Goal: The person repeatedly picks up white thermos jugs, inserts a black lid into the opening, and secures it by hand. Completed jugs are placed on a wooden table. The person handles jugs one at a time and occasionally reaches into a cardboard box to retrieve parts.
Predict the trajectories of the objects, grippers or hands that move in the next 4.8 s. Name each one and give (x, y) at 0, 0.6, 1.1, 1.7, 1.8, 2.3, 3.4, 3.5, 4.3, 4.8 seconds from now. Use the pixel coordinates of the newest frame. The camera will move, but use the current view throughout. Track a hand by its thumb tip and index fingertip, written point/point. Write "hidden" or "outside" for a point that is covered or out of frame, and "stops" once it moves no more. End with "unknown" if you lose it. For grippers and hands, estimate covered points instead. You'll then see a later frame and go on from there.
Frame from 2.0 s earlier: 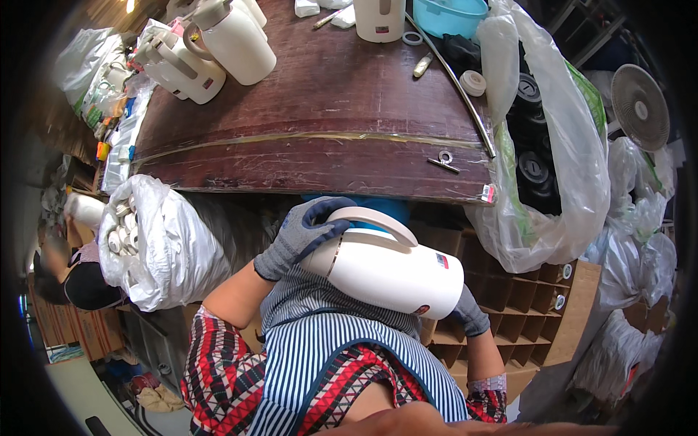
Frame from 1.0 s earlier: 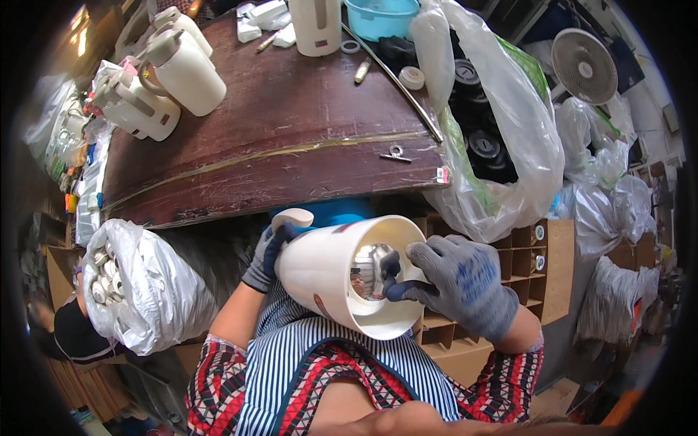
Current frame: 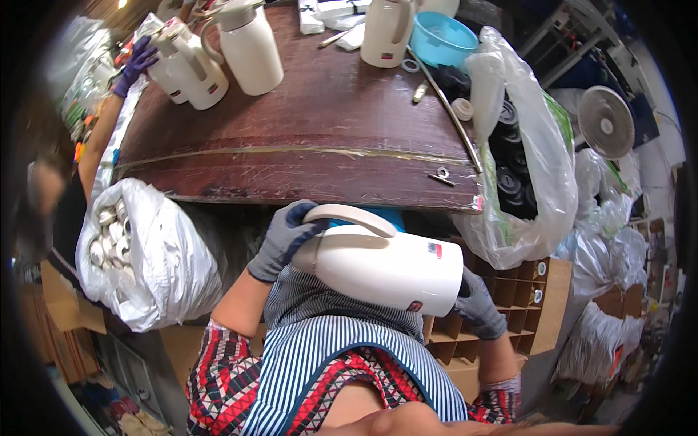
white thermos jug: (380, 266) (386, 268) (380, 278) (374, 280) (373, 277) (366, 274) (354, 274) stops
left hand: (327, 224)/(325, 214) (355, 227)/(349, 216) (354, 233)/(345, 226) (329, 245)/(327, 232) (325, 246)/(324, 231) (318, 237)/(315, 224) (299, 235)/(303, 224) (299, 235)/(302, 224) (303, 237)/(305, 220) (299, 242)/(300, 221)
right hand: (435, 298)/(436, 263) (421, 298)/(429, 265) (412, 313)/(412, 285) (410, 302)/(401, 285) (409, 303)/(403, 282) (406, 307)/(411, 271) (396, 289)/(397, 251) (396, 289)/(397, 252) (402, 276)/(398, 258) (394, 284)/(392, 260)

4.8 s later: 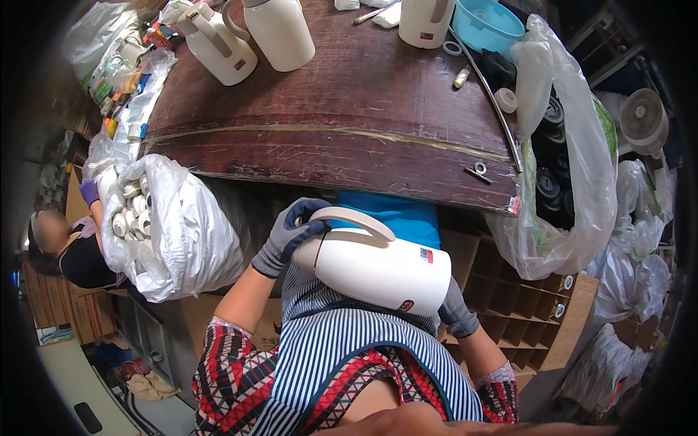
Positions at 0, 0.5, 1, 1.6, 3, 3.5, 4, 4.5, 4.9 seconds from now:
white thermos jug: (375, 268) (393, 253) (289, 175) (266, 242) (360, 287) (372, 284) (397, 283) (363, 273) (352, 258)
black round base lid: (548, 185) (548, 185) (548, 185) (549, 184) (381, 200) (378, 192) (382, 188) (423, 160) (420, 168)
left hand: (321, 227)/(325, 204) (324, 210)/(327, 200) (317, 178)/(327, 173) (310, 183)/(319, 177) (360, 204)/(371, 196) (361, 203)/(373, 193) (354, 213)/(366, 202) (320, 209)/(332, 206) (303, 211)/(312, 211)
right hand: (416, 281)/(418, 255) (439, 287)/(445, 244) (413, 243)/(412, 184) (550, 186)/(558, 174) (386, 212)/(379, 183) (377, 210)/(383, 172) (384, 207)/(381, 176) (453, 163)/(458, 145) (398, 179)/(413, 137)

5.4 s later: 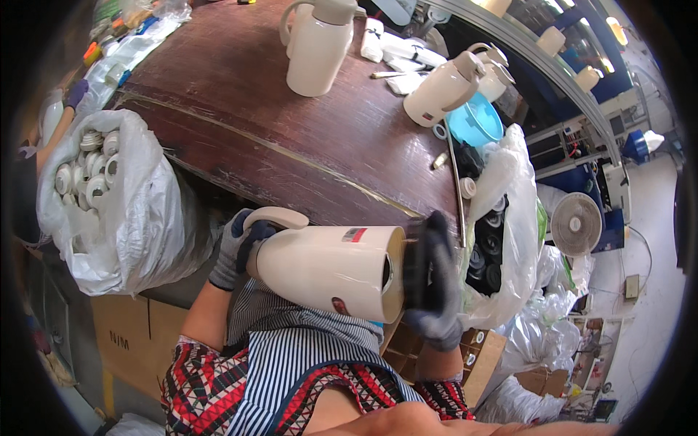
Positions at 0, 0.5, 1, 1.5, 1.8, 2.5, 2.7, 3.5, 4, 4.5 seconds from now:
white thermos jug: (327, 268) (347, 272) (357, 259) (365, 255) (367, 249) (357, 261) (354, 261) (356, 266) (361, 241) (360, 254)
black round base lid: (418, 269) (428, 288) (441, 274) (435, 279) (434, 265) (423, 263) (420, 263) (430, 276) (449, 251) (443, 271)
left hand: (265, 222)/(265, 219) (285, 212)/(287, 208) (283, 229)/(279, 210) (319, 269)/(319, 250) (290, 227)/(288, 219) (299, 228)/(304, 224) (294, 227)/(300, 224) (306, 212)/(315, 213) (278, 229)/(272, 216) (276, 224)/(270, 211)
right hand: (400, 302)/(431, 226) (402, 330)/(427, 268) (433, 272)/(437, 232) (437, 259)/(410, 238) (452, 266)/(448, 231) (402, 298)/(429, 231) (402, 305)/(420, 240) (411, 343)/(421, 273) (459, 254)/(453, 217) (435, 309)/(456, 221)

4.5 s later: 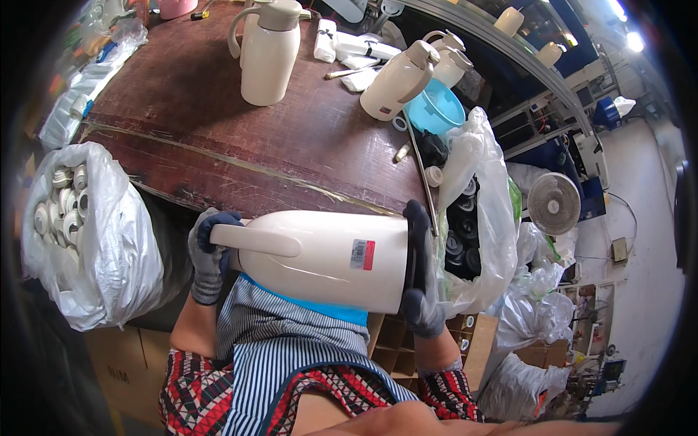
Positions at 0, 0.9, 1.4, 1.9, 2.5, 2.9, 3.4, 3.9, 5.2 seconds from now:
white thermos jug: (322, 258) (318, 276) (325, 265) (329, 270) (327, 273) (341, 309) (348, 311) (293, 303) (320, 264)
black round base lid: (410, 265) (401, 288) (409, 269) (407, 273) (408, 288) (401, 322) (411, 324) (328, 326) (393, 280)
small metal T-shaped key: hidden (408, 234) (408, 234) (408, 234) (408, 234) (408, 234) (408, 234) (408, 234) (417, 277)
left hand: (239, 238)/(233, 226) (246, 255)/(245, 251) (251, 270)/(242, 252) (268, 265)/(260, 248) (250, 226)/(248, 215) (287, 266)/(290, 260) (291, 273)/(294, 262) (259, 245)/(264, 242) (252, 236)/(250, 233)
right hand: (404, 304)/(416, 213) (411, 272)/(386, 252) (401, 270)/(398, 238) (386, 263)/(394, 237) (414, 316)/(412, 262) (394, 350)/(404, 297) (420, 324)/(423, 285) (403, 275)/(405, 246) (406, 271)/(410, 276)

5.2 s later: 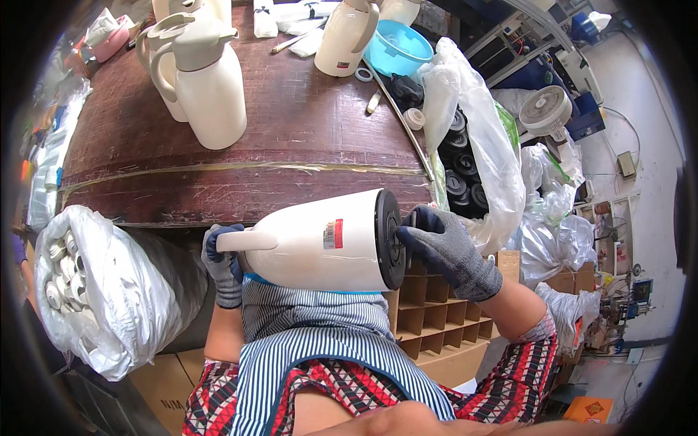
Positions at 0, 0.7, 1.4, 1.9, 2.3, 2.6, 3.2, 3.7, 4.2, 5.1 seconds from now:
white thermos jug: (311, 243) (307, 287) (314, 285) (314, 288) (307, 284) (314, 280) (314, 238) (286, 241) (288, 259) (315, 266)
black round base lid: (390, 240) (365, 287) (379, 284) (377, 287) (369, 287) (382, 270) (413, 219) (363, 223) (352, 256) (346, 179)
small metal T-shaped key: (410, 235) (402, 259) (392, 288) (385, 235) (381, 208) (378, 193) stops
left hand: (235, 236)/(233, 233) (287, 242)/(297, 236) (265, 234)/(278, 234) (280, 236)/(289, 236) (273, 233)/(285, 229) (267, 242)/(274, 233) (236, 254)/(223, 247) (224, 241)/(218, 240) (232, 242)/(231, 233) (248, 247)/(246, 235)
right hand: (395, 232)/(402, 235) (400, 293)/(382, 292) (399, 299)/(399, 280) (404, 302)/(388, 300) (405, 188)/(394, 172) (377, 209)/(377, 178) (416, 232)/(404, 188) (397, 241)/(403, 169) (348, 309)/(333, 217) (371, 279)/(361, 233)

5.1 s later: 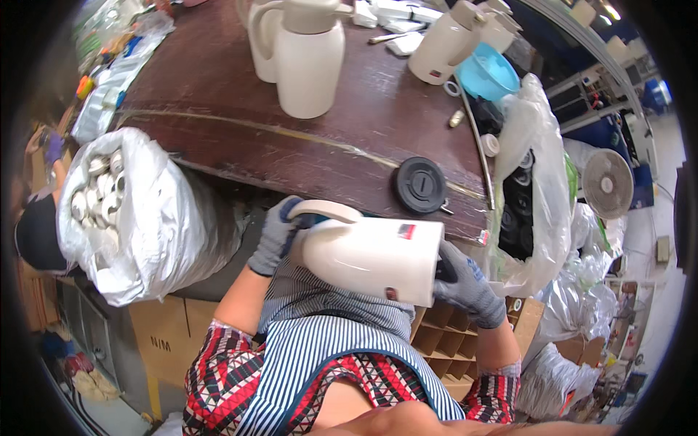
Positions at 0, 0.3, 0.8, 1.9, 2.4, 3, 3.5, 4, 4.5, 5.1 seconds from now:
white thermos jug: (365, 257) (367, 265) (367, 265) (356, 272) (350, 293) (361, 250) (353, 248) (358, 245) (363, 234) (365, 234)
black round base lid: (421, 184) (421, 184) (421, 184) (421, 184) (421, 184) (420, 177) (401, 248) (439, 252) (458, 244) (458, 242)
left hand: (302, 220)/(305, 208) (315, 224)/(315, 196) (315, 226)/(312, 210) (298, 221)/(314, 225) (314, 230)/(334, 234) (305, 224)/(319, 221) (291, 213)/(300, 215) (293, 212)/(300, 208) (275, 210)/(273, 194) (263, 227)/(255, 212)
right hand: (418, 286)/(420, 239) (412, 291)/(410, 261) (402, 298)/(410, 260) (401, 316)/(416, 247) (417, 241)/(421, 197) (398, 192)/(422, 161) (402, 308)/(424, 206) (421, 311)/(448, 211) (445, 282)/(458, 200) (442, 252)/(455, 207)

